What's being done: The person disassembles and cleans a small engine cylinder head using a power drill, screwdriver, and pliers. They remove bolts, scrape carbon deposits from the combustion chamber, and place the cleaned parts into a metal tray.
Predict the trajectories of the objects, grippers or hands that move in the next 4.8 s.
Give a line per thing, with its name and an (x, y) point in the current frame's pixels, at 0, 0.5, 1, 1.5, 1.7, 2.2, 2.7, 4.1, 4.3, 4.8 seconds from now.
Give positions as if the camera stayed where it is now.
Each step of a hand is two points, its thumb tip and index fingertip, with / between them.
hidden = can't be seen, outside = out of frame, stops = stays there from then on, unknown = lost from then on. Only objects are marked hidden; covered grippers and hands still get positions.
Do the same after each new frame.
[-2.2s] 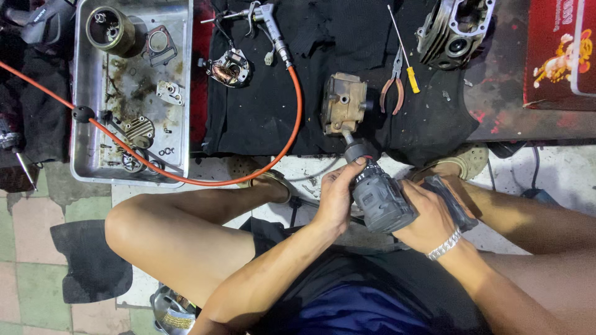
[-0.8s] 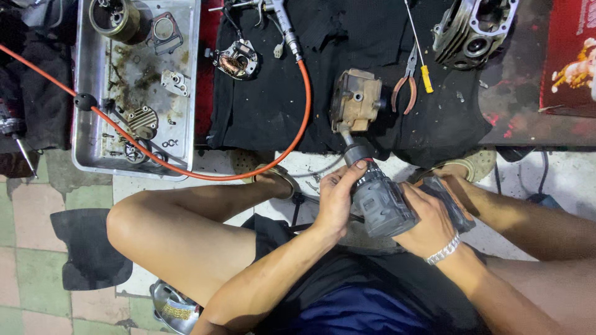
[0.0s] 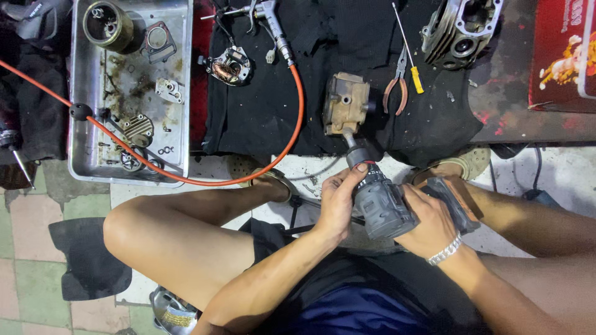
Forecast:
grey cordless drill: (382, 201) (383, 195) (389, 194) (388, 193) (385, 194) (385, 192) (403, 175) (509, 105) (577, 69) (590, 73)
left hand: (361, 167)/(372, 174) (364, 161)/(373, 169) (368, 160)/(377, 166) (367, 160)/(376, 165) (362, 159)/(372, 166) (363, 157)/(372, 163) (365, 145)/(382, 153) (445, 159)/(456, 141) (448, 167)/(451, 157) (431, 179)/(423, 168)
right hand: (386, 220)/(398, 186) (384, 214)/(394, 190) (386, 215)/(394, 188) (383, 216)/(394, 187) (383, 212)/(389, 189) (385, 211)/(391, 186) (399, 202)/(401, 188) (487, 159)/(481, 135) (533, 111)/(538, 99) (542, 74)/(577, 48)

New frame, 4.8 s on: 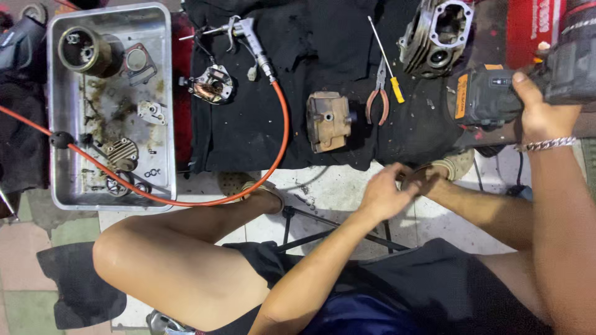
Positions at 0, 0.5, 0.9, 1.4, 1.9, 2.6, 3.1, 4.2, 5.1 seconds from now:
grey cordless drill: (559, 79) (519, 89) stops
yellow-handled screwdriver: (388, 65) (388, 65) (384, 62) (405, 150) (382, 155) (352, 158) (365, 170) (395, 103) (395, 103)
metal air blow gun with orange hose: (247, 33) (247, 33) (247, 33) (247, 33) (247, 33) (247, 33) (247, 33) (238, 33) (403, 204)
left hand: (416, 187)/(409, 175) (376, 189)/(362, 194) (315, 181)/(307, 168) (341, 155)/(300, 93) (342, 152)/(301, 93) (341, 150)/(300, 92) (341, 149)/(299, 91) (266, 88)/(271, 78) (341, 209)/(335, 194)
right hand: (514, 80)/(545, 55) (418, 143)/(425, 138) (388, 91)/(401, 79) (411, 159)/(415, 149) (390, 166)/(395, 154) (360, 172)/(370, 169) (371, 182)/(371, 169) (393, 125)/(400, 103) (392, 200)/(396, 185)

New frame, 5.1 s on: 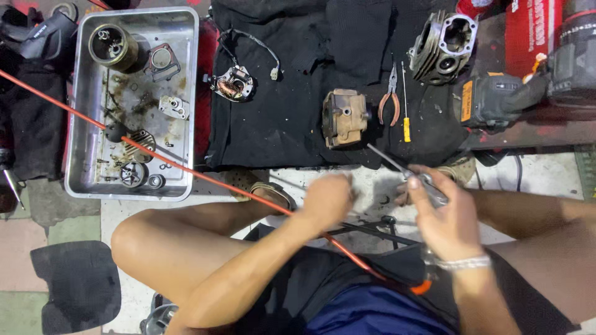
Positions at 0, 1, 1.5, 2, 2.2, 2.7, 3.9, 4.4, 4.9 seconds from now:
brown finned engine cylinder: (346, 118) (345, 116) (344, 117) (344, 117) (344, 117) (345, 119) (295, 123) stops
metal air blow gun with orange hose: (424, 184) (392, 216) (390, 207) (365, 209) (387, 204) (439, 192) (417, 179) (317, 167) (287, 171)
left hand: (357, 200)/(351, 185) (333, 156)/(314, 114) (332, 158)/(313, 122) (331, 159)/(314, 123) (332, 158)/(315, 123) (357, 155)/(314, 107) (268, 129)/(262, 126) (269, 126)/(268, 122) (271, 125)/(267, 119)
right hand: (411, 185)/(412, 174) (383, 183)/(388, 174) (386, 185)/(387, 195) (367, 186)/(374, 189) (385, 180)/(384, 188) (430, 167)/(419, 178) (407, 160)/(397, 172) (324, 169)/(339, 166) (307, 172)/(321, 166)

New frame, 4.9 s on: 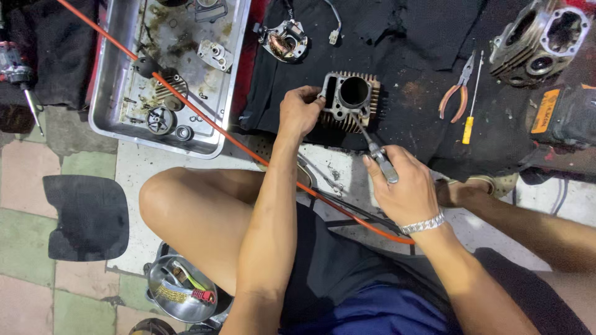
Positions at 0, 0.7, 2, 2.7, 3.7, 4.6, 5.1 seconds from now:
brown finned engine cylinder: (350, 100) (348, 99) (363, 95) (356, 97) (359, 104) (360, 113) (361, 114)
metal air blow gun with orange hose: (383, 162) (408, 155) (436, 142) (424, 140) (420, 138) stops
left hand: (321, 97)/(317, 90) (322, 97)/(318, 90) (340, 78)/(321, 82) (331, 79)/(327, 96) (335, 91)/(330, 100) (338, 105)/(333, 99) (338, 107)/(334, 100)
right hand: (366, 159)/(380, 156) (389, 149)/(405, 158) (425, 136)/(425, 143) (412, 134)/(414, 141) (409, 132)/(411, 137) (407, 133)/(409, 141) (406, 132)/(409, 142)

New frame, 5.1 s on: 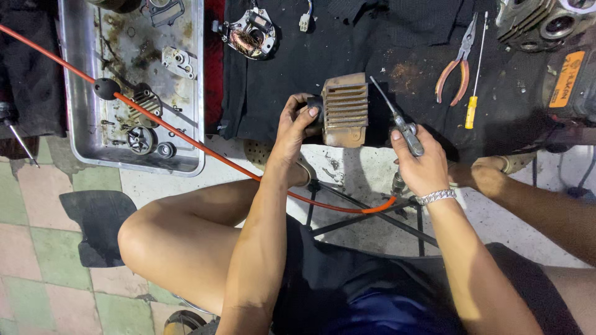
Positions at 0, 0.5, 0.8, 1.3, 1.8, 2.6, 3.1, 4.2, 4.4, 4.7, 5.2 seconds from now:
brown finned engine cylinder: (344, 111) (344, 108) (331, 116) (342, 113) (348, 113) (368, 135) (370, 136) (364, 104) (369, 105) (364, 104) (365, 96)
metal air blow gun with orange hose: (409, 136) (408, 136) (408, 132) (424, 127) (422, 124) (418, 125) (419, 124) (405, 147) (402, 149) (425, 167) (457, 221)
left hand: (315, 109)/(313, 98) (312, 107)/(313, 95) (299, 107)/(323, 98) (304, 109)/(336, 98) (309, 104)/(344, 99) (336, 109)/(350, 115) (340, 111)/(356, 117) (344, 78)/(322, 66) (388, 110)/(341, 76) (377, 95)/(342, 68) (392, 121)/(340, 71)
right hand: (393, 132)/(400, 138) (393, 131)/(399, 138) (391, 128)/(395, 134) (407, 118)/(410, 126) (407, 118)/(411, 124) (407, 124)/(411, 115) (407, 125)/(411, 118) (385, 139)/(400, 127) (387, 141)/(399, 129) (418, 175)/(419, 166) (445, 117)/(467, 98)

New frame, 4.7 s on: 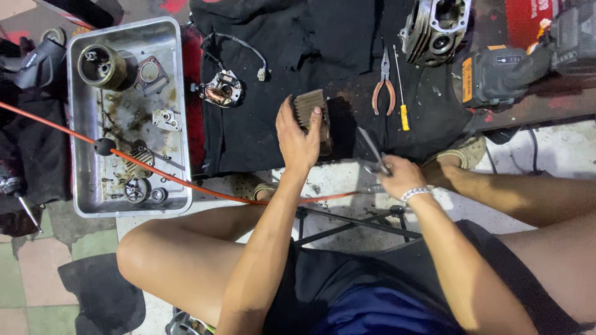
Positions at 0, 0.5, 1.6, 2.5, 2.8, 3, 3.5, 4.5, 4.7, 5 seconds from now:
brown finned engine cylinder: (312, 119) (312, 113) (315, 121) (316, 120) (315, 121) (316, 121) (316, 120) (316, 121) (317, 122) (298, 122)
metal air blow gun with orange hose: (380, 165) (422, 207) stops
orange-handled needle-nose pliers: (385, 82) (385, 82) (378, 114) (365, 148) (362, 148) (362, 147) (360, 145) (361, 141) (361, 143) (374, 128)
left hand: (318, 109)/(290, 96) (337, 129)/(289, 98) (324, 153)/(300, 92) (325, 152)/(301, 91) (325, 152)/(302, 92) (324, 153)/(301, 92) (325, 153)/(301, 92) (323, 153)/(301, 93) (324, 153)/(301, 93) (296, 145)/(277, 93)
right hand: (381, 176)/(381, 169) (382, 120)/(395, 103) (399, 143)/(385, 127) (365, 157)/(378, 158) (364, 157)/(376, 159) (362, 155)/(375, 155) (356, 152)/(377, 157) (360, 149)/(373, 147) (363, 149)/(376, 147) (372, 136)/(385, 140)

